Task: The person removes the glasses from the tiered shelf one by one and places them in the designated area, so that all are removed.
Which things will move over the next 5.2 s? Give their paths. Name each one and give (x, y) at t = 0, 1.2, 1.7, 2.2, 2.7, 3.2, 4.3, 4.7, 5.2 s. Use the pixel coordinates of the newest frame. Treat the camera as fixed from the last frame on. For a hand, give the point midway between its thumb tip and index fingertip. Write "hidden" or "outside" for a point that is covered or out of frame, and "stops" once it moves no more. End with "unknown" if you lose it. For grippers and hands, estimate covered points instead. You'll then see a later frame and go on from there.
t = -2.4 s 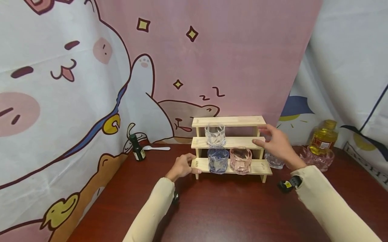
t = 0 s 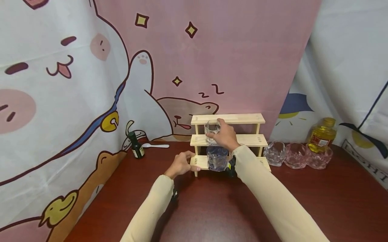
clear faceted glass: (213, 132) (223, 127) (238, 127) (257, 130) (279, 139) (285, 151) (284, 169) stops
right hand: (217, 126) (225, 120) (239, 120) (258, 122) (280, 130) (286, 144) (287, 163) (284, 164) (285, 167)

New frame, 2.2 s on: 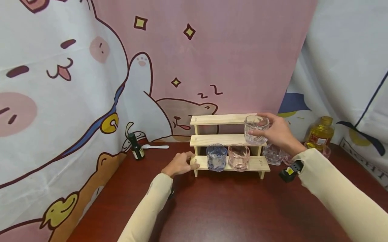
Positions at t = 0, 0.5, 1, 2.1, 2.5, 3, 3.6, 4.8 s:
clear faceted glass: (256, 130) (277, 138) (284, 150) (283, 168) (282, 169) (282, 170) (281, 170) hidden
right hand: (257, 122) (278, 129) (285, 143) (285, 162) (283, 163) (283, 166) (282, 165) (254, 158)

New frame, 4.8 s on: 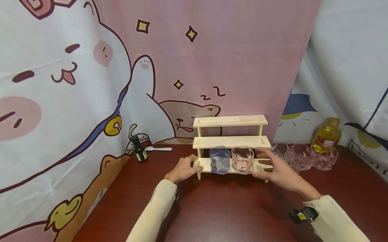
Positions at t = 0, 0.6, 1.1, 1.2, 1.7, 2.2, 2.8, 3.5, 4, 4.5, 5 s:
pink faceted glass: (243, 160) (243, 160) (242, 160) (242, 160) (244, 161) (250, 167) (265, 186) (289, 199) (310, 196) (318, 189) (317, 180)
right hand: (258, 161) (246, 155) (244, 154) (244, 154) (246, 155) (249, 161) (264, 179) (287, 193) (310, 190) (318, 182) (318, 173)

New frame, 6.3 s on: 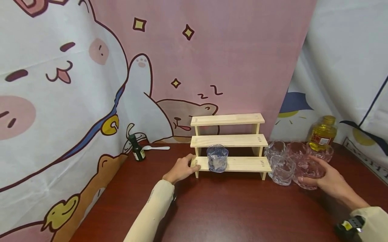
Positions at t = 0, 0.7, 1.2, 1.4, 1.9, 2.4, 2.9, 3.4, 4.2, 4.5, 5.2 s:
blue faceted glass: (217, 158) (217, 158) (217, 158) (217, 158) (217, 158) (217, 158) (217, 158) (218, 159) (219, 168) (225, 172) (251, 184)
right hand: (311, 165) (303, 148) (264, 150) (252, 151) (227, 153) (218, 152) (217, 153) (218, 153) (219, 164) (224, 169) (249, 179)

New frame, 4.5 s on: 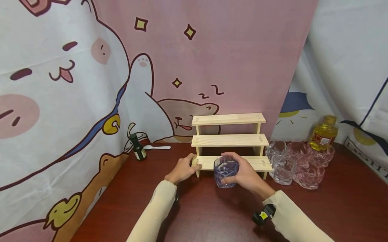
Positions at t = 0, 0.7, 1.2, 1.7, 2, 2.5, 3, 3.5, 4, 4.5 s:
blue faceted glass: (226, 171) (252, 183) (279, 193) (302, 197) (317, 198) (339, 195) (348, 185) (338, 177) stops
right hand: (225, 168) (250, 178) (277, 186) (299, 190) (313, 189) (340, 186) (352, 178) (343, 170) stops

